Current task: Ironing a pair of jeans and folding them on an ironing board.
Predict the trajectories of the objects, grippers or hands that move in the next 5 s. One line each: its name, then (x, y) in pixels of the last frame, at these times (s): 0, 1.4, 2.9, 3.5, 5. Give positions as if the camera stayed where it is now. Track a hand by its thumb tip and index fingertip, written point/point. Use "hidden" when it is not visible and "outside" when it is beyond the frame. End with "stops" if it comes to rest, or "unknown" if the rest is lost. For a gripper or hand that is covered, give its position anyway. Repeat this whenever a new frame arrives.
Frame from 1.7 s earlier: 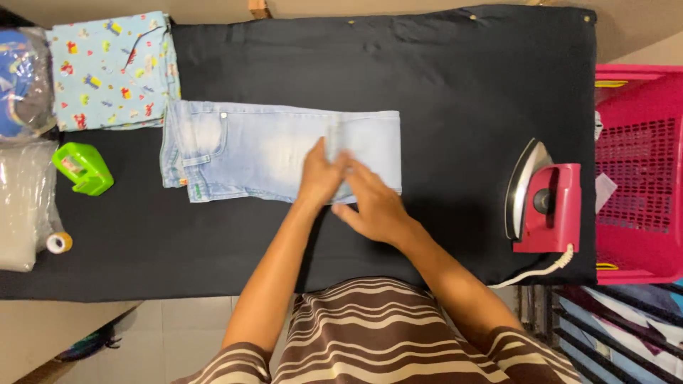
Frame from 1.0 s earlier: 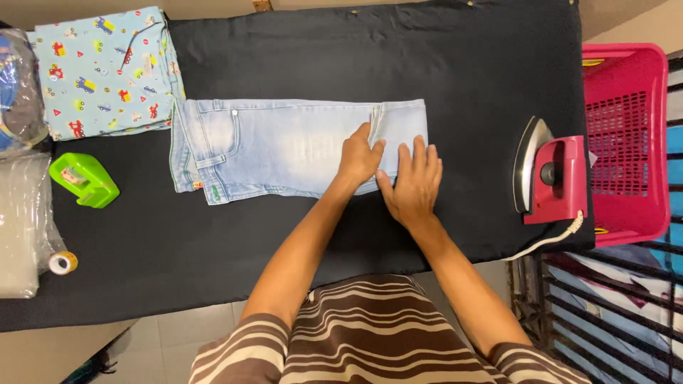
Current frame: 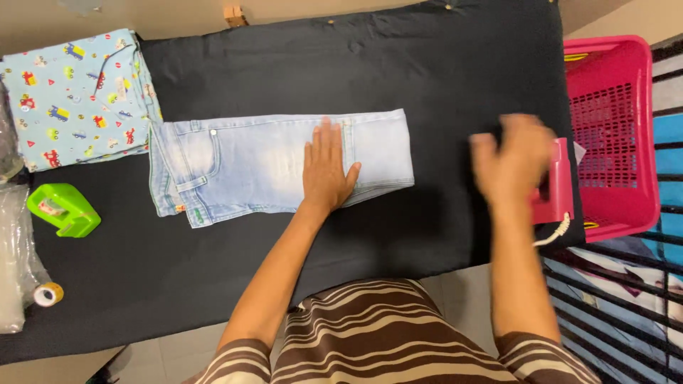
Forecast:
light blue jeans: (280, 165) (280, 165) (280, 165) (280, 165) (200, 174)
pink clothes iron: (550, 183) (386, 96) (442, 126) (424, 142) (476, 135)
left hand: (359, 164)/(340, 127) (352, 166)/(313, 144) (355, 152)/(352, 119) (354, 152)/(351, 119) (213, 161)/(216, 152)
right hand: (478, 143)/(506, 127) (377, 109)/(409, 93) (440, 109)/(468, 114) (418, 131)/(454, 135) (227, 211)/(234, 178)

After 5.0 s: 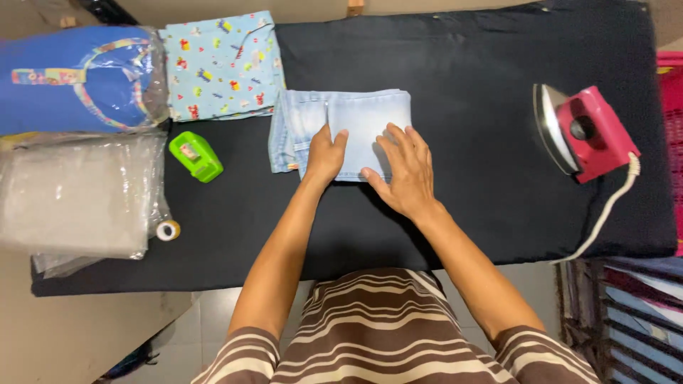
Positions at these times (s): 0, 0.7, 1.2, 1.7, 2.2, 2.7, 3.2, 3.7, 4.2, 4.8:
light blue jeans: (352, 134) (327, 132) (361, 145) (427, 165) (424, 157) stops
pink clothes iron: (584, 132) (584, 132) (584, 132) (584, 132) (584, 132) (584, 132) (584, 132) (547, 136) (380, 135) (383, 125)
left hand: (344, 132)/(343, 126) (289, 132)/(273, 127) (315, 142)/(304, 142) (389, 131)/(375, 131) (429, 164)/(404, 122) (432, 173)/(409, 125) (421, 167)/(390, 130) (405, 186)/(357, 168) stops
right hand: (366, 171)/(379, 142) (316, 175)/(320, 140) (404, 134)/(417, 136) (445, 164)/(486, 150) (426, 165)/(454, 131) (432, 178)/(458, 139) (494, 163)/(521, 132) (561, 134)/(586, 129) (375, 145)/(398, 124) (377, 131)/(403, 111)

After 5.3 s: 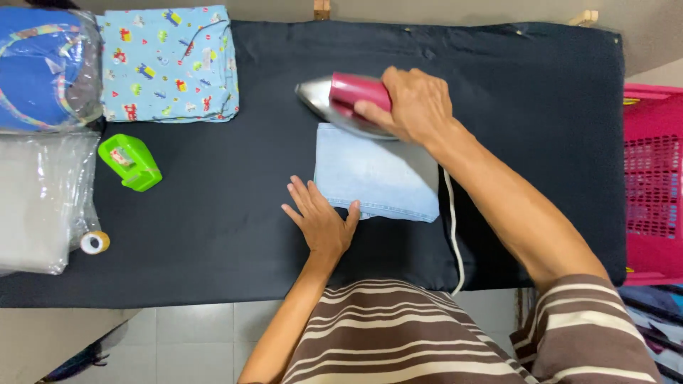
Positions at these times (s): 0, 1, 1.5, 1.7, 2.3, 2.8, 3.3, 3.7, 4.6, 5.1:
pink clothes iron: (357, 103) (407, 149) (456, 176) (491, 182) (391, 194) (449, 208) (391, 210) (503, 221) (453, 196) (456, 204)
left hand: (358, 199)/(307, 180) (358, 199)/(310, 181) (359, 198)/(309, 179) (334, 186)/(308, 174) (323, 151)/(311, 153) (324, 154)/(315, 155) (324, 156)/(313, 158) (333, 149)/(314, 134) (408, 180)/(401, 144) (390, 174)/(384, 140)
right hand: (357, 106)/(389, 91) (414, 159)/(446, 138) (466, 175)/(495, 163) (496, 186)/(523, 173) (391, 198)/(420, 183) (455, 220)/(479, 200) (390, 219)/(415, 195) (510, 223)/(519, 227) (452, 180)/(463, 187) (453, 184)/(462, 197)

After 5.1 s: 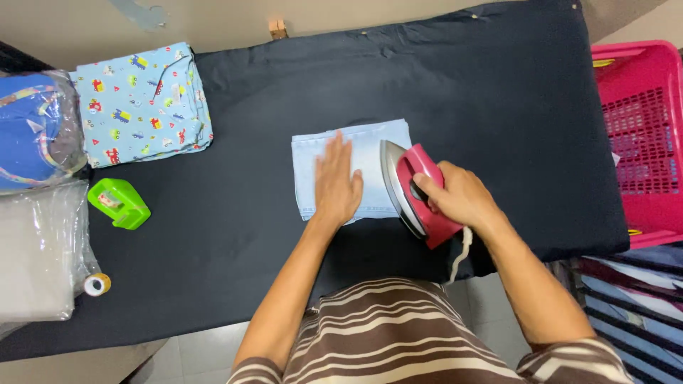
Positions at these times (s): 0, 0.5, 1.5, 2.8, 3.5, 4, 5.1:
light blue jeans: (355, 172) (355, 172) (355, 172) (355, 172) (363, 172) (355, 187) (355, 187)
pink clothes iron: (418, 192) (411, 175) (364, 168) (494, 182) (510, 185) (510, 185) (382, 189)
left hand: (357, 174)/(346, 142) (344, 179)/(323, 147) (312, 192)/(290, 168) (305, 171)/(284, 145) (315, 169)/(308, 150) (322, 240)/(322, 212) (346, 191)/(338, 156)
right hand: (414, 173)/(428, 184) (410, 153)/(427, 166) (359, 150)/(382, 157) (491, 183)/(508, 176) (403, 140)/(406, 132) (422, 224)/(412, 212) (385, 188)/(391, 185)

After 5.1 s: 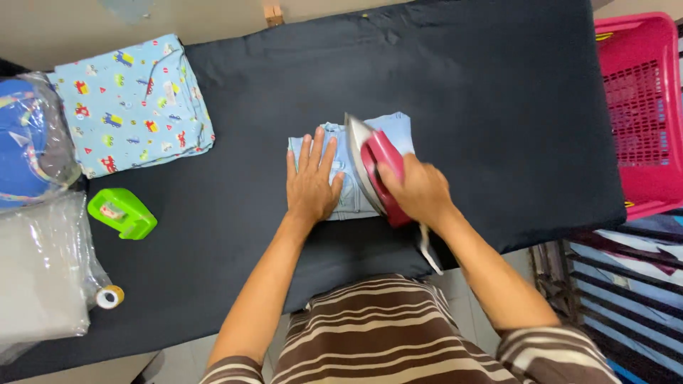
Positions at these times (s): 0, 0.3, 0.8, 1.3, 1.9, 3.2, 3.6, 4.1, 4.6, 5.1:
pink clothes iron: (380, 171) (365, 140) (368, 145) (385, 162) (414, 124) (416, 193) (427, 175) (312, 137) (331, 189) (337, 231)
left hand: (342, 174)/(332, 138) (341, 176)/(330, 139) (341, 176)/(324, 138) (340, 174)/(323, 137) (341, 174)/(324, 137) (334, 176)/(323, 139) (312, 198)/(276, 176) (310, 206)/(294, 200) (300, 206)/(293, 199) (290, 171)/(267, 147)
right hand: (384, 169)/(389, 166) (370, 138)/(391, 146) (370, 144)/(394, 148) (388, 154)/(409, 157) (427, 116)/(435, 131) (420, 212)/(438, 184) (422, 183)/(459, 160) (302, 158)/(338, 123) (323, 187)/(357, 156) (329, 248)/(362, 221)

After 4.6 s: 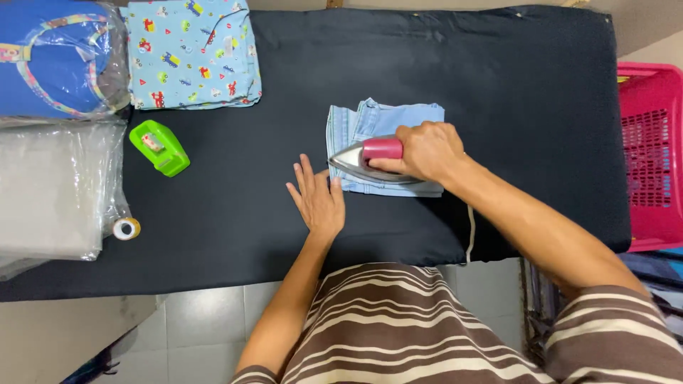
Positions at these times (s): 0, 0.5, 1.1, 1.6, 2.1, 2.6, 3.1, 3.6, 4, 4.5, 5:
pink clothes iron: (381, 160) (383, 197) (415, 218) (413, 217) (398, 213) (506, 244) (428, 154) (412, 150) (407, 117) (379, 134) (435, 147)
left hand: (338, 178)/(329, 172) (339, 141)/(320, 115) (372, 152)/(350, 110) (372, 153)/(351, 111) (372, 151)/(351, 109) (372, 153)/(351, 111) (368, 154)/(347, 111) (366, 152)/(346, 111) (360, 151)/(321, 116) (349, 175)/(310, 148) (401, 149)/(396, 113)
right hand: (373, 158)/(407, 136) (371, 214)/(406, 195) (408, 231)/(438, 220) (406, 231)/(436, 222) (395, 226)/(427, 220) (503, 236)/(531, 243) (426, 144)/(442, 161) (413, 135)/(432, 158) (407, 108)/(427, 126) (382, 131)/(405, 138) (439, 130)/(458, 148)

